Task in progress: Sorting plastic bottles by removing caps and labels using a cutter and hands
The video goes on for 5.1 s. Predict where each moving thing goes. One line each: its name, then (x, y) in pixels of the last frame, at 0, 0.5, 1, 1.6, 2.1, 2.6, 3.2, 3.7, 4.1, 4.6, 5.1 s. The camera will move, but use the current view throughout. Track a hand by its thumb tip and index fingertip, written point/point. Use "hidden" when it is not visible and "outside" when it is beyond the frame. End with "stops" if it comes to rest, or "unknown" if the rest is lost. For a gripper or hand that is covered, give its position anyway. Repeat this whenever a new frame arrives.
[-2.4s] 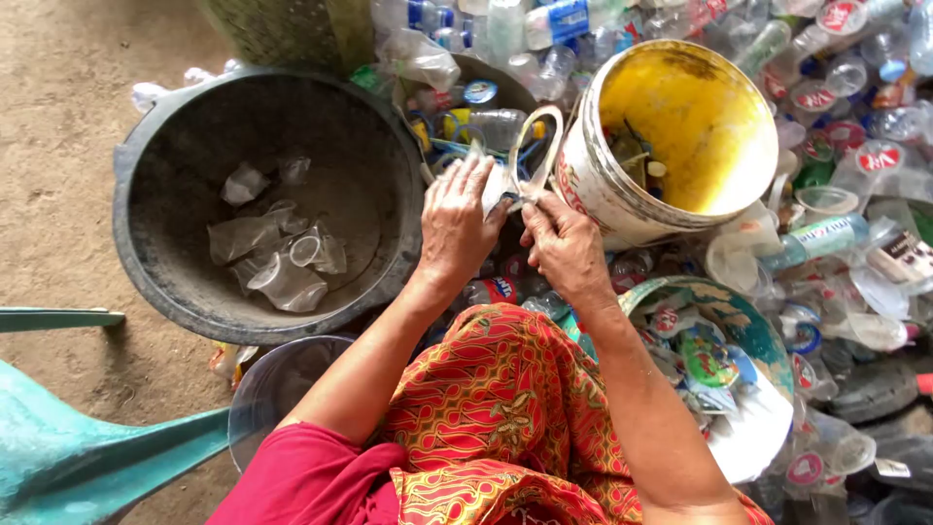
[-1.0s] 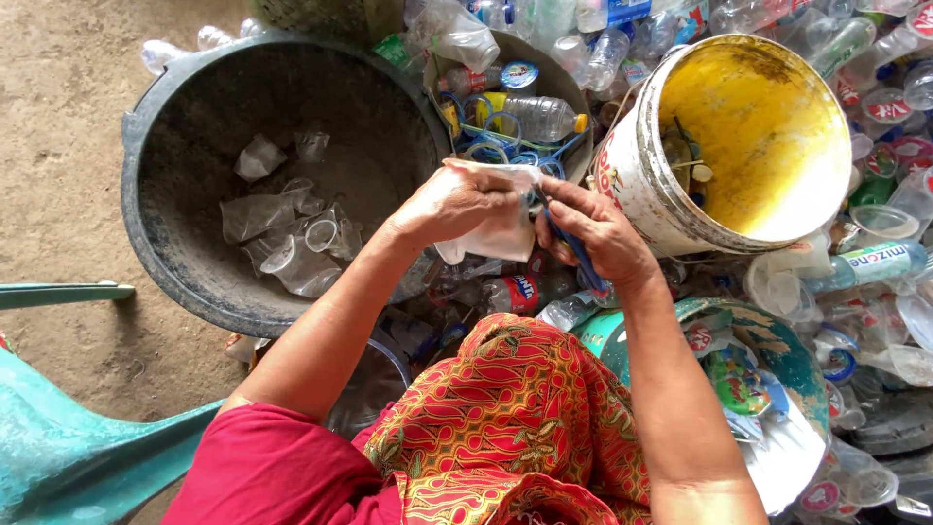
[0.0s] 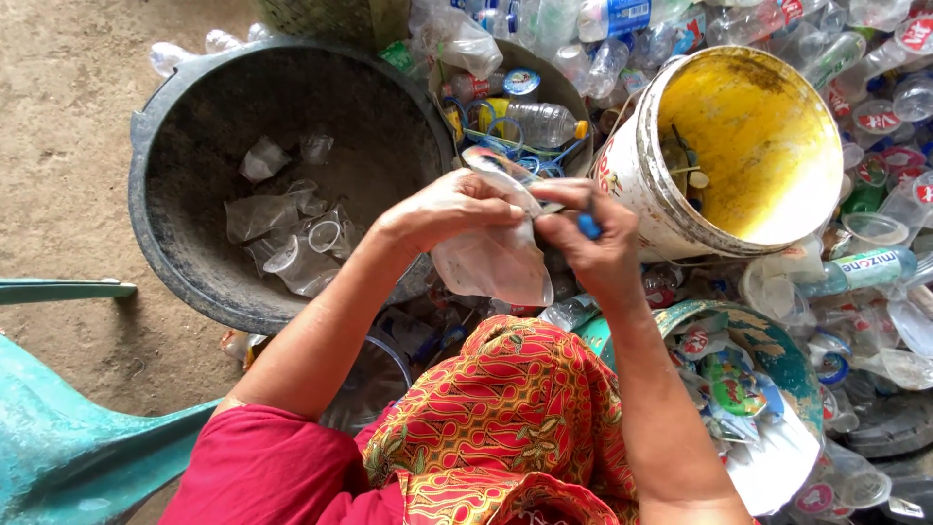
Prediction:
blue utility cutter: (586, 223) (522, 219) (546, 228) (516, 232) (541, 219) (561, 208) (837, 305) (864, 320) (813, 322) (892, 408) (921, 300)
crumpled translucent plastic cup: (493, 248) (494, 214) (468, 249) (466, 231) (489, 217) (342, 134) stops
whitish plastic cup rim ring: (503, 172) (487, 162) (461, 194) (497, 159) (546, 146) (501, 155) (503, 139) stops
small clear Vit water cup: hidden hidden hidden hidden hidden hidden hidden hidden hidden (823, 334) (741, 267)
red and white Vit film lid: hidden hidden hidden hidden hidden hidden hidden hidden hidden (833, 324) (755, 259)
left hand: (514, 210)/(517, 220) (499, 200)/(501, 204) (464, 215)/(467, 215) (470, 195)/(469, 199) (464, 184)/(462, 191) (348, 186)/(329, 146) (800, 326)/(821, 296) (772, 354)/(770, 344) (778, 340)/(777, 331) (819, 351)/(811, 309) (729, 274)/(736, 234)
right hand: (532, 215)/(532, 192) (497, 161)/(510, 159) (525, 227)/(525, 188) (499, 207)/(492, 183) (529, 184)/(526, 164) (515, 150)/(517, 126) (854, 259)/(848, 258) (860, 318)/(866, 300) (812, 318)/(811, 317) (837, 366)/(839, 362) (876, 253)/(880, 270)

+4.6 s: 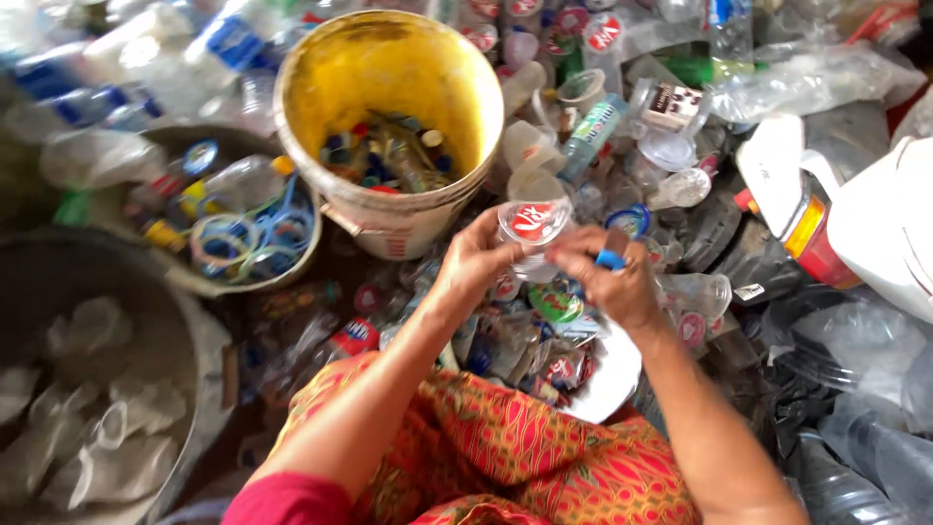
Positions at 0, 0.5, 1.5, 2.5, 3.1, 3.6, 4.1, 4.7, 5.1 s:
blue utility cutter: (612, 261) (530, 180) (550, 282) (539, 265) (540, 318) (607, 263) (588, 272) (522, 311) (202, 410)
small clear Vit water cup: (534, 233) (423, 236) (489, 247) (514, 231) (511, 235) (545, 243) (551, 262) (456, 258) (95, 422)
red and white Vit film lid: (534, 220) (426, 221) (489, 247) (515, 228) (511, 234) (548, 240) (559, 252) (476, 279) (150, 420)
left hand: (540, 251)/(524, 211) (417, 251)/(398, 211) (482, 237)/(484, 217) (512, 218)/(512, 212) (504, 208)/(506, 204) (546, 282)/(539, 208) (552, 300)/(551, 231) (480, 304)/(447, 189) (146, 448)/(123, 445)
right hand: (554, 257)/(557, 251) (473, 164)/(486, 176) (556, 268)/(551, 259) (531, 256)/(538, 215) (530, 247)/(525, 241) (570, 235)/(579, 224) (552, 251)/(555, 252) (468, 284)/(475, 271) (138, 431)/(148, 422)

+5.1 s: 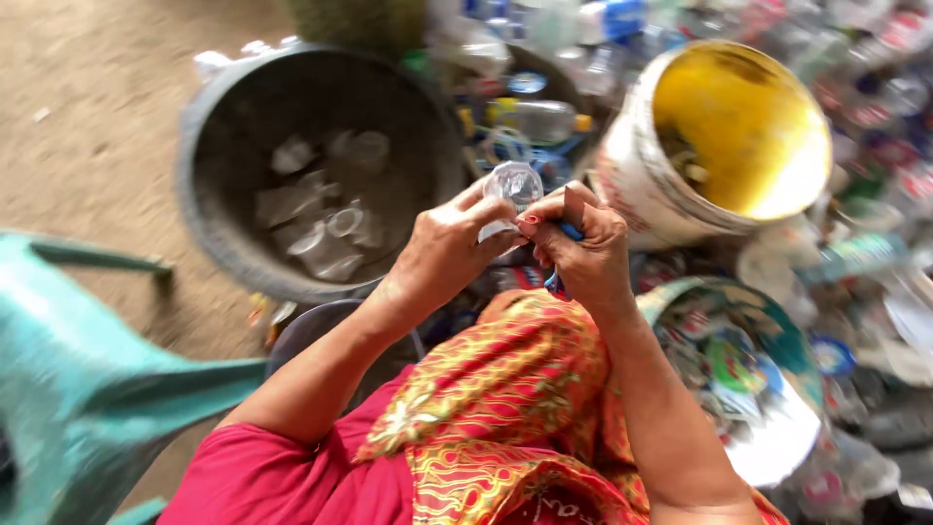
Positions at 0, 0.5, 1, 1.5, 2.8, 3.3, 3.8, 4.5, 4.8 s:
blue utility cutter: (566, 241) (530, 202) (501, 213) hidden (462, 185) (500, 230) (577, 201) (755, 353) (849, 297)
small clear Vit water cup: (510, 197) (452, 200) (464, 203) (457, 182) (444, 175) (447, 175) (476, 254) hidden hidden
red and white Vit film lid: (531, 222) (505, 161) (481, 196) (682, 317) hidden hidden hidden hidden hidden
left hand: (520, 236)/(519, 223) (444, 230)/(431, 225) (459, 229)/(451, 219) (447, 217)/(434, 210) (441, 202)/(427, 198) (445, 211)/(444, 182) (458, 264)/(450, 260) (514, 182)/(500, 142) (796, 327)/(799, 312)
right hand: (520, 222)/(526, 222) (499, 156)/(507, 146) (475, 199)/(478, 199) (668, 319)/(701, 323) (449, 177)/(455, 180) (457, 188)/(458, 203) (560, 143)/(556, 166) (684, 322)/(686, 341) (800, 239)/(789, 258)

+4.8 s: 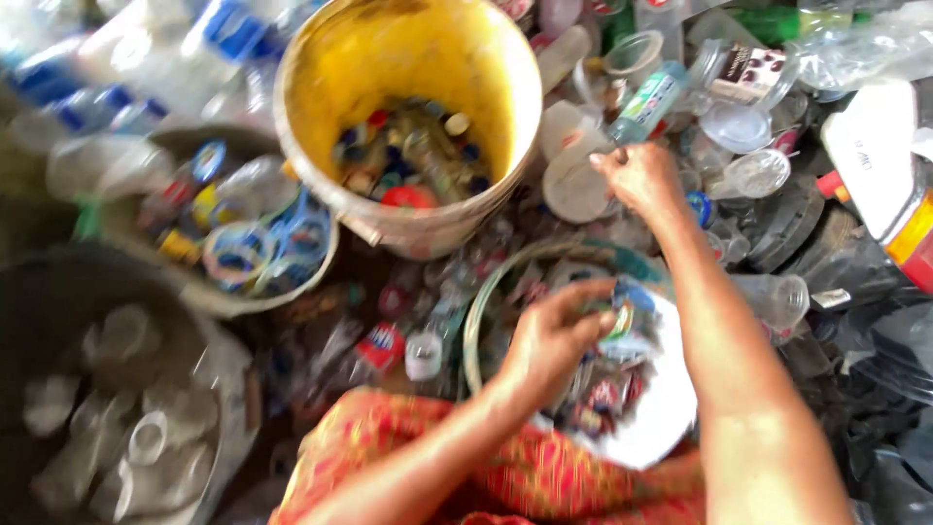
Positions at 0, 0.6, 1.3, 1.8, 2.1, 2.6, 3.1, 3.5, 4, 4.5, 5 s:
blue utility cutter: (678, 197) (566, 121) (588, 149) (575, 144) (571, 147) (699, 178) (633, 371) (692, 324) (653, 309) (442, 180) (413, 309)
small clear water bottle: hidden hidden hidden hidden hidden (628, 62) (474, 257) (571, 278) (532, 404) (351, 263) (341, 268)
blue bottle cap: hidden hidden hidden hidden hidden (559, 32) (487, 168) (622, 238) (601, 322) hidden hidden
blue bottle label: hidden hidden hidden hidden hidden (604, 52) (476, 246) (558, 285) (559, 378) (341, 254) (346, 272)
left hand: (618, 328)/(619, 295) (555, 314)/(568, 296) (563, 313)/(577, 296) (555, 321)/(572, 302) (555, 323)/(572, 305) (570, 306)/(575, 284) (491, 288)/(461, 236) (554, 329)/(532, 255) (586, 408)/(581, 368) (307, 210)/(319, 206) (334, 213)/(334, 206)
right hand: (602, 165)/(606, 186) (499, 81)/(512, 87) (527, 114)/(541, 121) (531, 104)/(543, 110) (533, 98)/(542, 102) (678, 82)/(692, 71) (691, 281)/(608, 252) (682, 245)/(660, 247) (605, 326)/(598, 299) (387, 144)/(412, 115) (401, 304)/(400, 288)

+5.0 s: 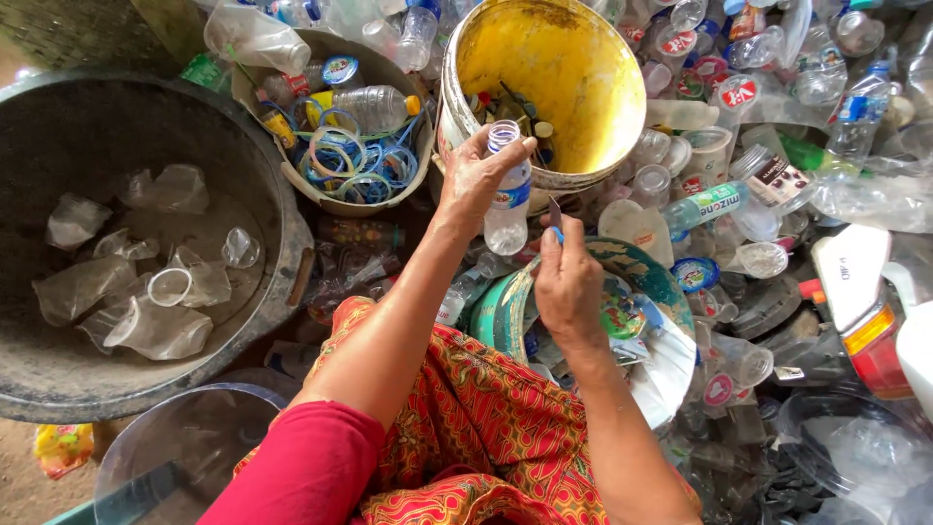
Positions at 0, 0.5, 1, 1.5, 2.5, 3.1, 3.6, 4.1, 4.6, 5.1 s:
blue utility cutter: (557, 236) (523, 229) (568, 225) (595, 310) outside (699, 430) (714, 377) (775, 367) (745, 363) (724, 308)
small clear water bottle: (506, 190) (499, 190) (516, 210) (534, 180) outside hidden hidden hidden hidden hidden
blue bottle label: (509, 194) (506, 196) (518, 208) (550, 246) (621, 303) stops
clear plastic cup with pink top: (719, 384) (719, 384) (719, 384) (719, 384) (719, 384) (719, 384) (696, 372) (752, 330) (713, 296) (699, 270)
pink film lid: (719, 389) (719, 389) (719, 389) (719, 389) (719, 389) (719, 389) (695, 375) (743, 326) (692, 289) (676, 265)
left hand: (533, 146)/(520, 143) (542, 167)/(527, 154) (540, 147)/(530, 153) (488, 109)/(469, 97) outside (687, 418)/(702, 419) (686, 365)/(684, 363) (714, 354)/(688, 327) (706, 286)/(716, 261) (720, 259)/(721, 250)
right hand: (557, 227)/(546, 220) (509, 220)/(510, 214) (527, 199)/(543, 189) (581, 277)/(591, 270) outside (696, 435)/(700, 419) (709, 384)/(710, 390) (733, 343)/(765, 330) (825, 334)/(770, 308) (730, 302)/(730, 277)

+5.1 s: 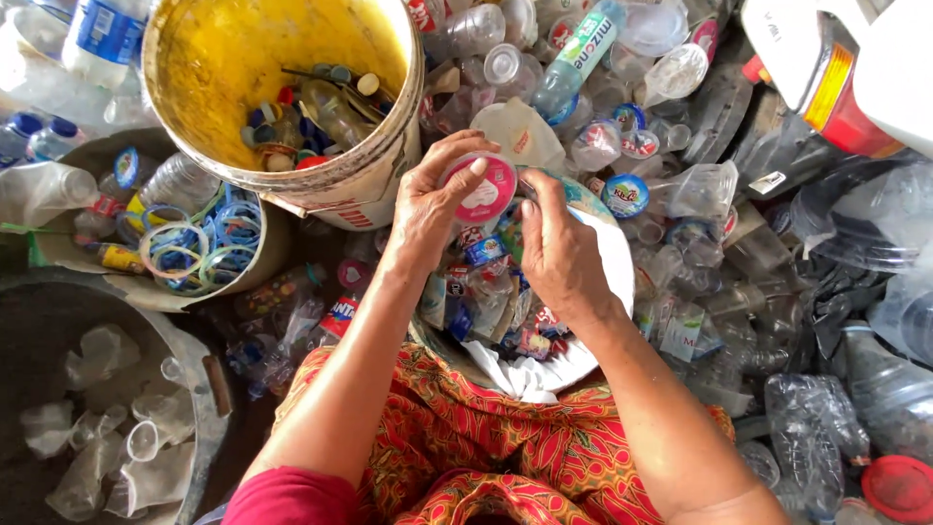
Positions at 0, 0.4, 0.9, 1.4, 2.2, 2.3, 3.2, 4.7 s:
blue utility cutter: (532, 211) (518, 217) (540, 280) (553, 248) (566, 242) (564, 236) (590, 235) (602, 269)
clear plastic cup with pink top: (478, 190) (474, 197) (480, 195) (494, 188) (515, 224) (515, 225) (511, 252) (490, 225)
pink film lid: (478, 187) (476, 195) (488, 190) (495, 185) (529, 221) (529, 229) (544, 236) hidden
left hand: (489, 164)/(494, 148) (490, 170)/(497, 158) (494, 172)/(504, 165) (499, 170)/(499, 139) (519, 249)/(516, 172) (521, 255)/(518, 171) (539, 268)/(525, 216) (488, 253)/(491, 243)
right hand: (532, 202)/(520, 172) (516, 206)/(507, 180) (505, 210)/(499, 204) (527, 191)/(532, 185) (527, 192)/(519, 184) (528, 191)/(520, 195) (561, 201)/(563, 203) (539, 228)/(532, 219)

